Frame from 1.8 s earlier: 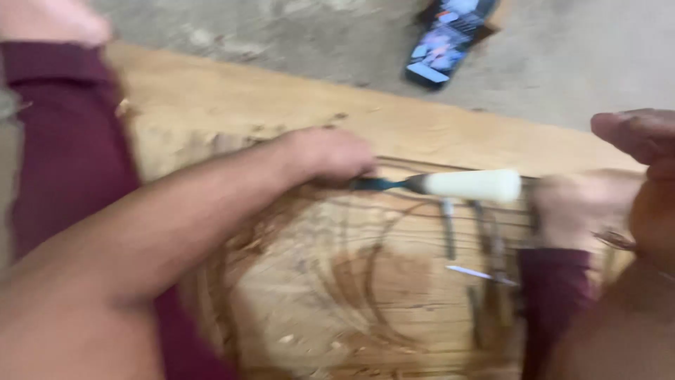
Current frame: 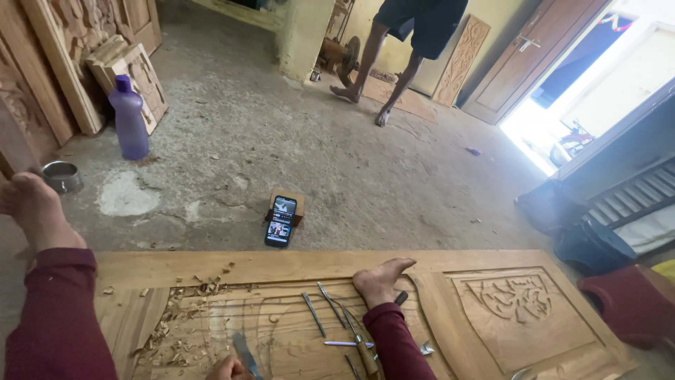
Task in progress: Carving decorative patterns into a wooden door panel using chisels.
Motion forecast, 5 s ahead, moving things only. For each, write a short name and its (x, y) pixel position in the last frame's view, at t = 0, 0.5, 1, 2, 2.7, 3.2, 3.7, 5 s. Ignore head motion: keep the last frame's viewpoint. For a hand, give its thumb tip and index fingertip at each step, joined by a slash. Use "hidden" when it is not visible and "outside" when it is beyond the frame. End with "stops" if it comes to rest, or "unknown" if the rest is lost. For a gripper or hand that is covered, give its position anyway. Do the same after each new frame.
white-handled flat chisel: (251, 366) outside outside (239, 373) (246, 376) (245, 377) outside (230, 367)
left hand: (55, 216)/(25, 182) (257, 378)/outside (239, 355)/(229, 378) (267, 360)/(255, 370) (275, 361)/(270, 369) (271, 358)/(262, 365) (269, 350)/(254, 362) (266, 348)/(252, 359)

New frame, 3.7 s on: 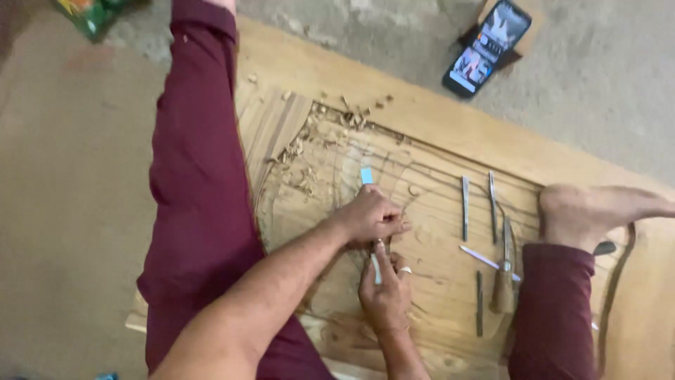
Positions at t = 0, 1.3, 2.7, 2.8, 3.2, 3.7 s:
white-handled flat chisel: (373, 230) (369, 201) (383, 226) (381, 228) (389, 220) (389, 210)
left hand: (416, 212)/(393, 210) (415, 209)/(394, 207) (417, 236)/(395, 234) (415, 238)/(397, 236) (420, 228)/(399, 226) (420, 220)/(397, 219)
right hand: (374, 253)/(379, 231) (357, 246)/(376, 216) (378, 275)/(387, 248) (375, 275)/(383, 248) (380, 260)/(391, 240) (383, 250)/(395, 230)

